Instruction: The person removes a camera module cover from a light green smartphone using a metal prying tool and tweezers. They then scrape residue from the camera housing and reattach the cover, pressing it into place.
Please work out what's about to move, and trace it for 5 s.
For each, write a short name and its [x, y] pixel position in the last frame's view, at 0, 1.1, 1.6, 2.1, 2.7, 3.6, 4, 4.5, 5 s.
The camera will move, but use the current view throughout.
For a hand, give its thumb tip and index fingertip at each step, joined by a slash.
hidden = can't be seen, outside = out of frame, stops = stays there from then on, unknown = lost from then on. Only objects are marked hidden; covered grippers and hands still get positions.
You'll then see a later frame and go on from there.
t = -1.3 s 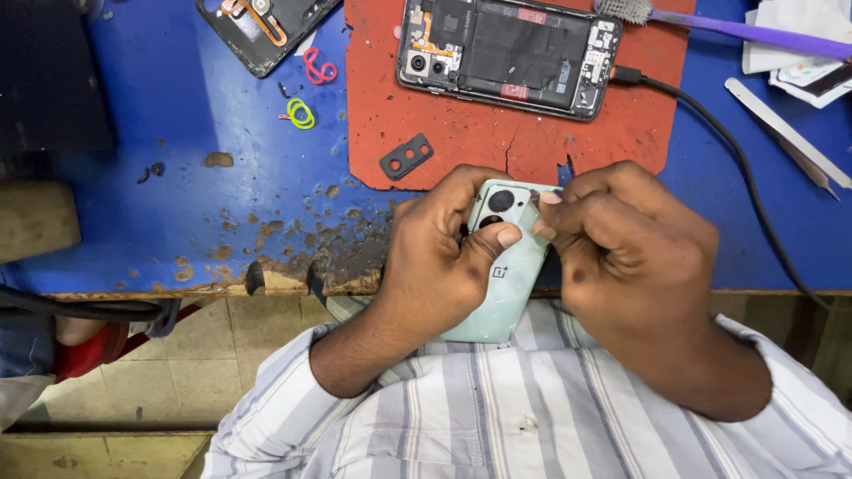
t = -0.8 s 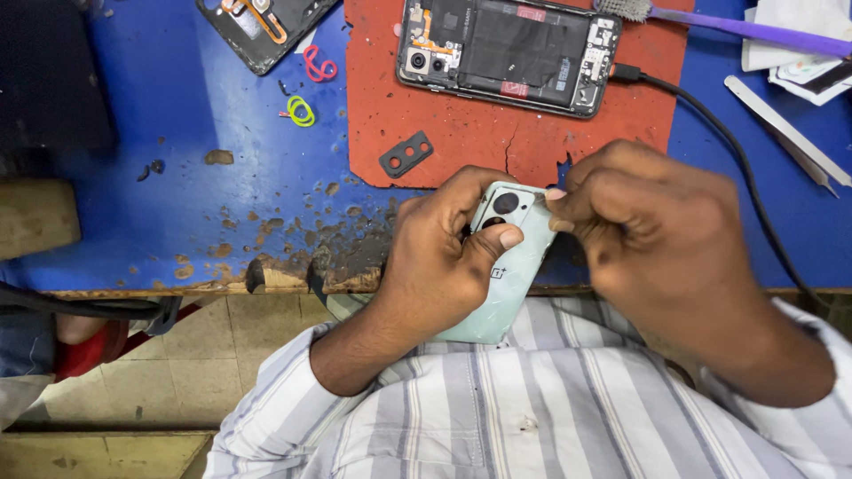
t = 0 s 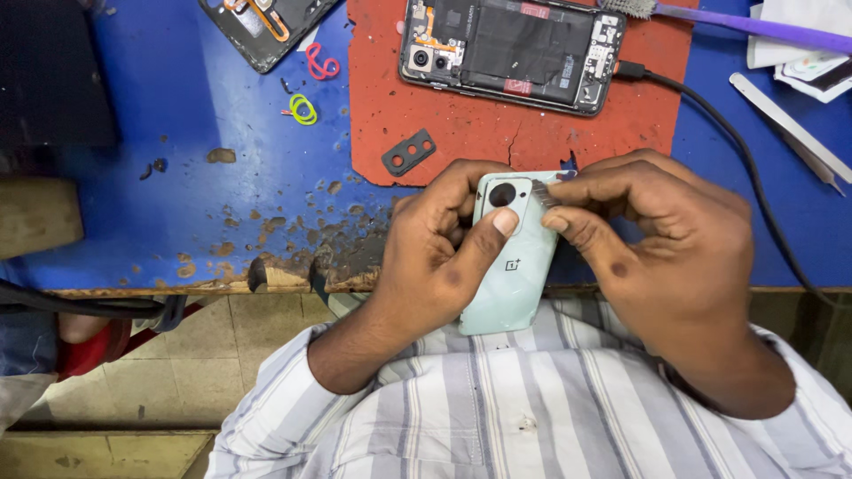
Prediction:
thin metal prying tool: [542, 194] [539, 199] [530, 205] [530, 209] [513, 213] [690, 165] [690, 165] hidden hidden
metal tweezers: [791, 130] [791, 130] [791, 130] [791, 130] [791, 130] [761, 108] [724, 117] [655, 133] [633, 111]
left hand: [512, 212]/[514, 190] [514, 211]/[514, 197] [514, 206]/[511, 190] [513, 213]/[502, 175] [515, 223]/[483, 194] [495, 221]/[479, 193] [508, 221]/[490, 183] [512, 219]/[494, 180] [516, 219]/[503, 185]
right hand: [552, 209]/[563, 188] [561, 218]/[577, 201] [542, 216]/[554, 217] [545, 222]/[557, 198] [540, 228]/[542, 204] [762, 150]/[758, 138] [802, 153]/[816, 128] [627, 142]/[676, 97] [614, 125]/[645, 77]

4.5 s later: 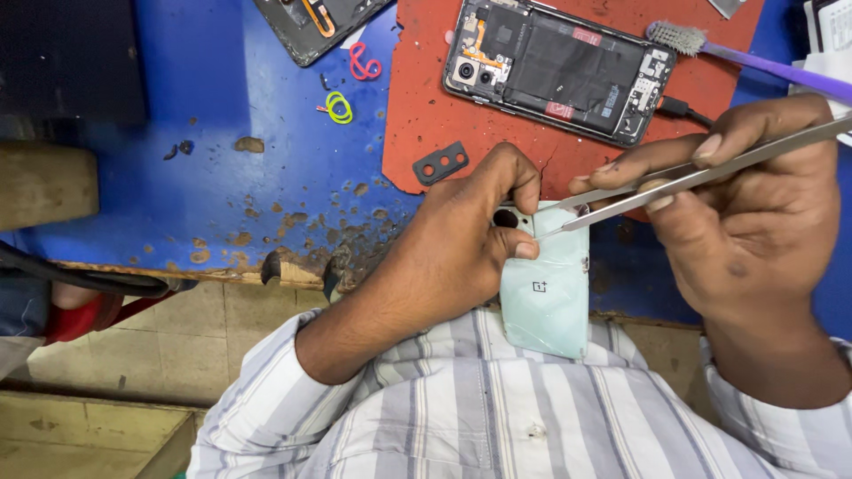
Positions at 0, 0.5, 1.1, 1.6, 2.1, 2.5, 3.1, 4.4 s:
light green phone back panel: [546, 279] [544, 279] [541, 279] [542, 281] [542, 281] [540, 283] [539, 287] [534, 300]
metal tweezers: [695, 177] [672, 151] [661, 150] [674, 156] [676, 159] [655, 153] [643, 151] [712, 236]
left hand: [533, 242]/[522, 202] [538, 243]/[531, 208] [534, 245]/[527, 213] [527, 244]/[525, 213] [532, 245]/[526, 215] [524, 247]/[519, 219] [518, 248]/[513, 222] [511, 259]/[469, 237]
right hand: [665, 182]/[721, 145] [653, 164]/[692, 120] [651, 163]/[675, 119] [652, 171]/[687, 125] [652, 175]/[685, 136] [634, 170]/[665, 127] [620, 173]/[646, 132] [695, 233]/[708, 204]

